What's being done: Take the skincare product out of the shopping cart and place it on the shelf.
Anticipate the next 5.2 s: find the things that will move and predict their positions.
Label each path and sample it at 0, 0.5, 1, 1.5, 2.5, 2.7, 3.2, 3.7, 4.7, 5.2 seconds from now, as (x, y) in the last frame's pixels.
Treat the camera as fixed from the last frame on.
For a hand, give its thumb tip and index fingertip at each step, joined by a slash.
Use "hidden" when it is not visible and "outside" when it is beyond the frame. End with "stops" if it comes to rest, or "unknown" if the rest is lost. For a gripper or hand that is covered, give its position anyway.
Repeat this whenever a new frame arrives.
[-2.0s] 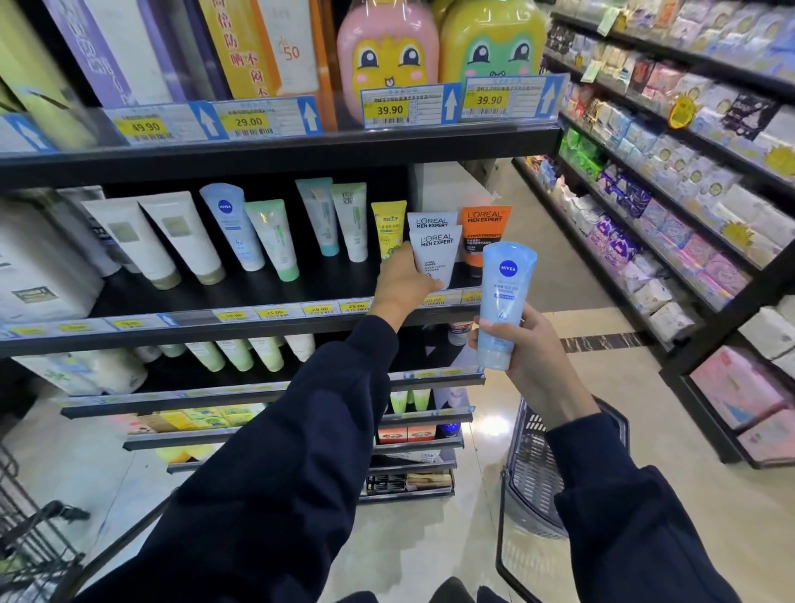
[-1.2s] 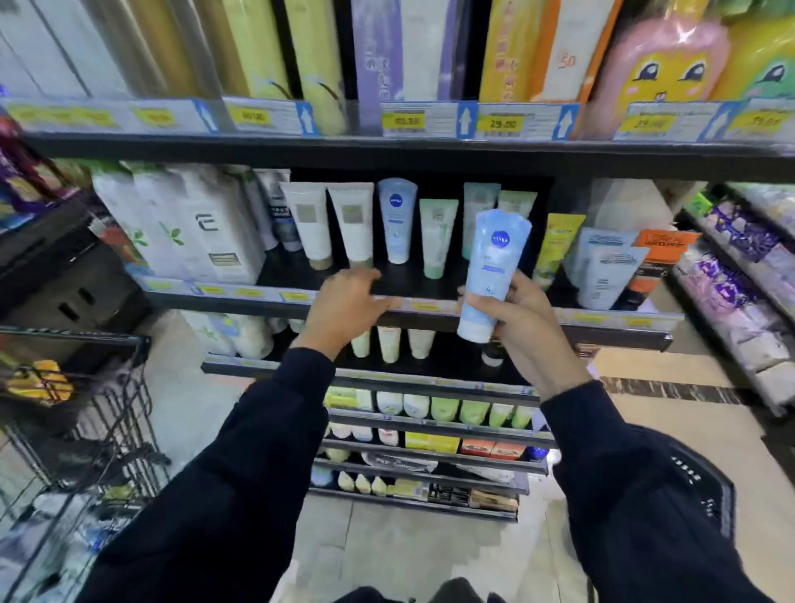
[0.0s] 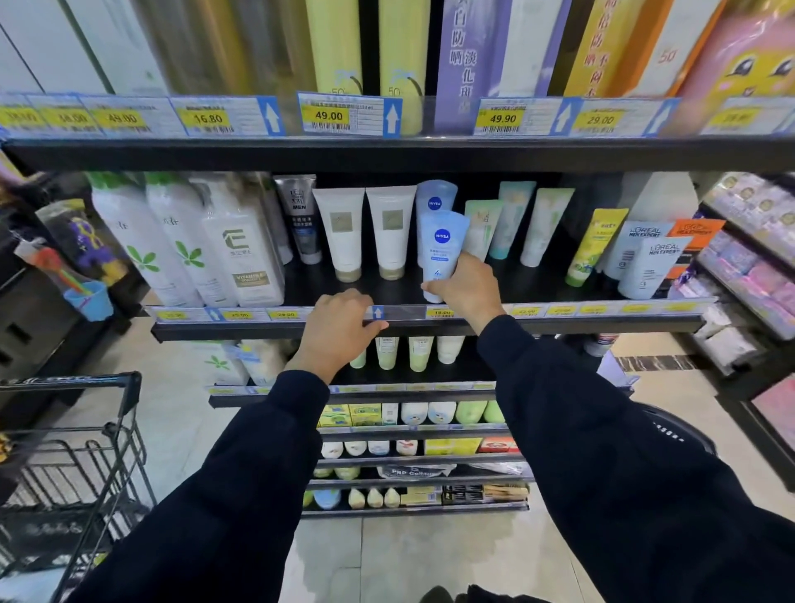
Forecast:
left hand: (384, 317)/(367, 308) (382, 318)/(367, 311) (383, 316)/(368, 307) (384, 317)/(370, 305) outside outside outside outside outside outside
right hand: (422, 285)/(442, 269) (423, 273)/(438, 260) (424, 271)/(439, 262) (436, 273)/(453, 273) outside/(200, 599) outside outside outside outside outside

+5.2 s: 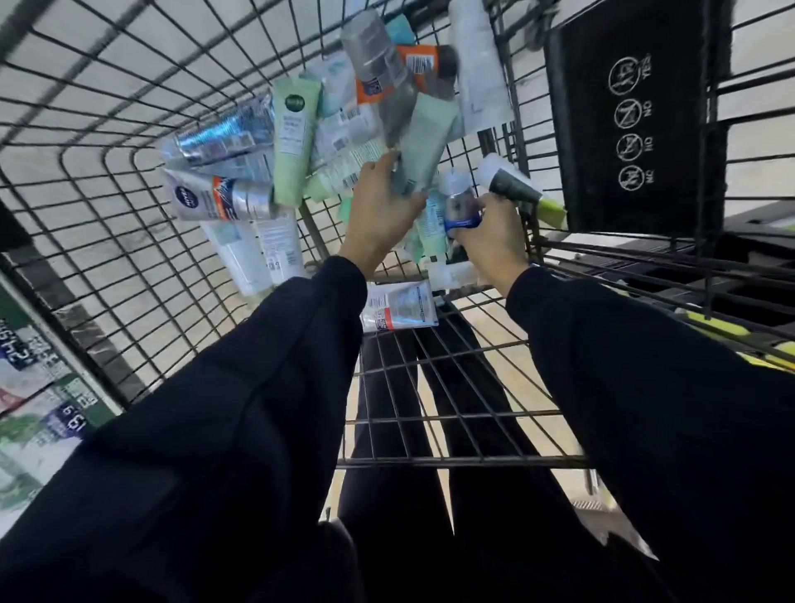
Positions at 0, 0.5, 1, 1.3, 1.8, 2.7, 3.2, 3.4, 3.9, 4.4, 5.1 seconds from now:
sage green tube with black cap: (422, 144) (384, 168) (407, 264) hidden hidden outside outside outside outside outside outside
silver men's face wash tube with dark band: (460, 205) (477, 199) hidden hidden hidden outside outside outside outside outside outside
left hand: (427, 189)/(400, 158) (381, 216)/(401, 197) (411, 567)/(433, 283) unknown
right hand: (448, 235)/(466, 217) (477, 236)/(493, 187) (786, 448)/outside unknown

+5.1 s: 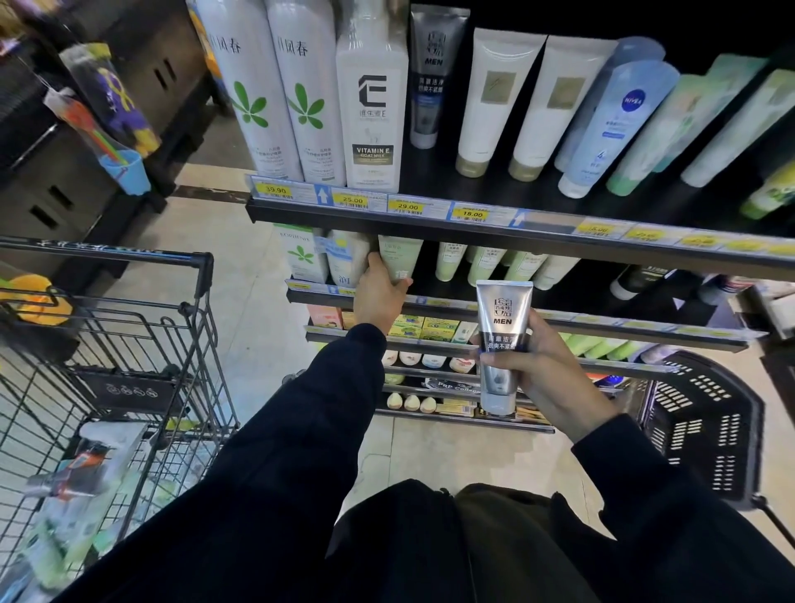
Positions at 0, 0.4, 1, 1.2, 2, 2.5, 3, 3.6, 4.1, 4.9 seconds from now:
silver men's face wash tube with dark band: (502, 346) (509, 321) (499, 129) (477, 95) (447, 125) (440, 115) (436, 104) (440, 104) (440, 104) hidden
left hand: (408, 281)/(386, 266) (399, 285)/(385, 275) (366, 205)/(343, 193) (368, 206)/(343, 194) (367, 202)/(341, 187) (367, 199)/(342, 187) (367, 200)/(343, 188) (325, 275)/(310, 246) (207, 543)/(178, 520) outside
right hand: (482, 366)/(489, 313) (484, 342)/(493, 288) (456, 163)/(497, 96) (437, 122)/(477, 58) (421, 181)/(450, 144) (417, 156)/(438, 139) (412, 144)/(433, 144) (458, 273)/(464, 232) (369, 449)/(355, 409) (63, 539)/(53, 502)

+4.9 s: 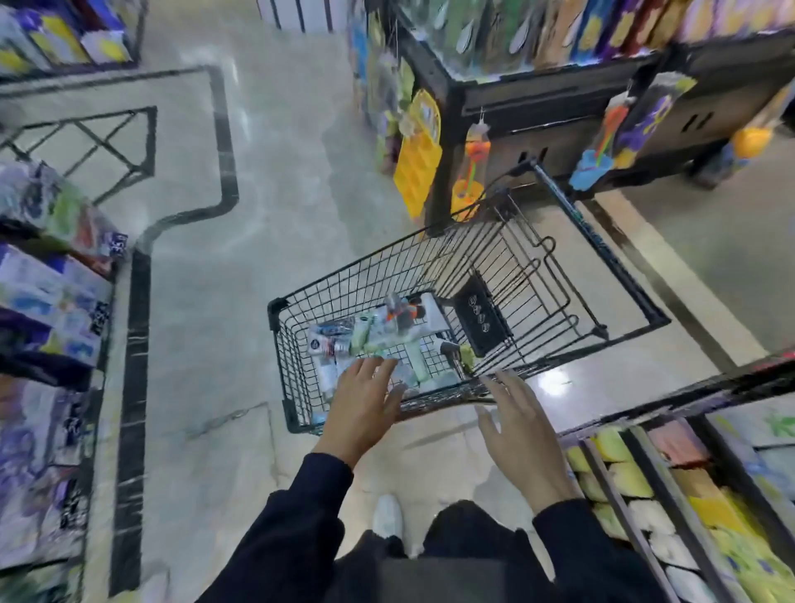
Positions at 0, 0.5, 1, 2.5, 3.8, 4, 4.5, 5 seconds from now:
silver Nivea Men tube with orange stripe: (399, 311) (399, 311) (399, 311) (397, 350) (550, 294) (628, 371) outside outside
wide white tube: (432, 312) (432, 312) (432, 312) (431, 320) (607, 360) (692, 472) outside outside
left hand: (402, 384)/(393, 361) (402, 320)/(393, 311) (402, 300)/(390, 302) (396, 342)/(394, 335) (542, 314)/(552, 296) (622, 403)/(634, 376) outside outside
right hand: (482, 405)/(486, 376) (460, 319)/(462, 308) (428, 306)/(434, 303) (431, 320)/(435, 309) (640, 328)/(651, 332) (691, 439)/(743, 444) outside outside

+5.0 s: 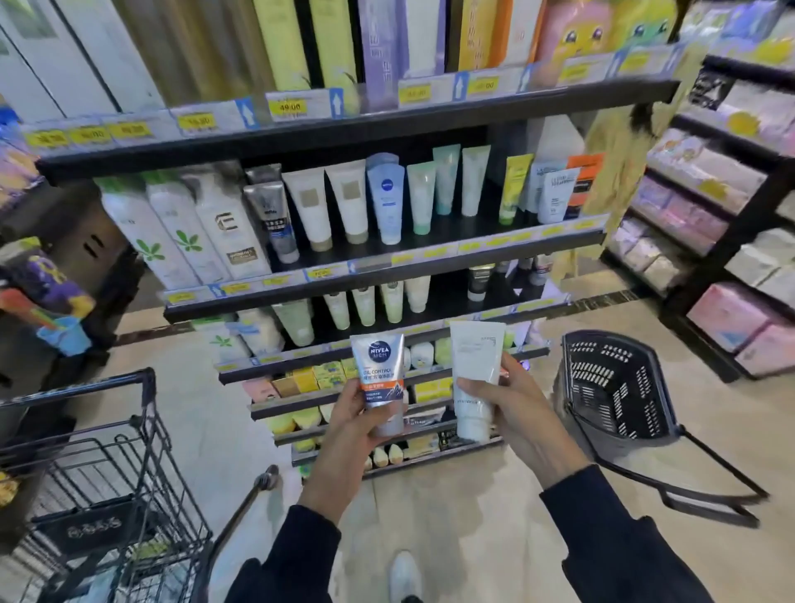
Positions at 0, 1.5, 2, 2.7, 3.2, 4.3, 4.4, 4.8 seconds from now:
silver Nivea Men tube with orange stripe: (380, 380) (406, 372) (402, 370) (422, 358) (505, 321) (522, 267) (522, 267) (519, 262)
wide white tube: (476, 378) (429, 293) stops
left hand: (395, 413)/(385, 379) (427, 398)/(407, 379) (423, 396)/(405, 379) (440, 386)/(422, 368) (517, 351)/(500, 335) (529, 288)/(512, 276) (528, 285)/(509, 274) (526, 280)/(503, 265)
right hand: (457, 387)/(469, 352) (420, 306)/(426, 288) (418, 314)/(420, 294) (451, 311)/(456, 293) (554, 300)/(553, 288) (560, 300)/(549, 295) stops

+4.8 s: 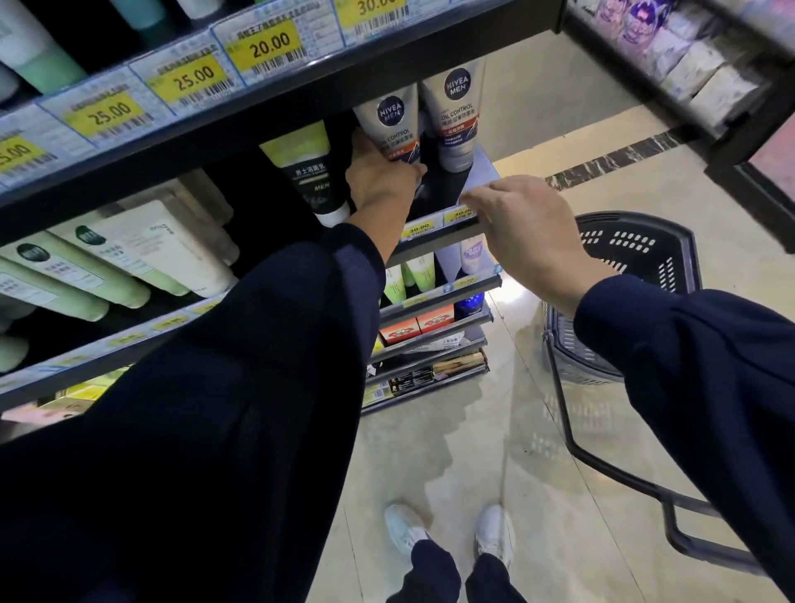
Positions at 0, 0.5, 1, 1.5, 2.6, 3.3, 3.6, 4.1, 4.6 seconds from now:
silver Nivea Men tube with orange stripe: (391, 128) (389, 145) (389, 145) hidden hidden hidden hidden hidden hidden
left hand: (423, 166)/(379, 140) (411, 215)/(380, 178) (195, 440)/(167, 402) outside outside outside outside outside outside
right hand: (488, 209)/(469, 201) (479, 241)/(474, 198) (357, 427)/(347, 379) outside outside outside outside outside outside

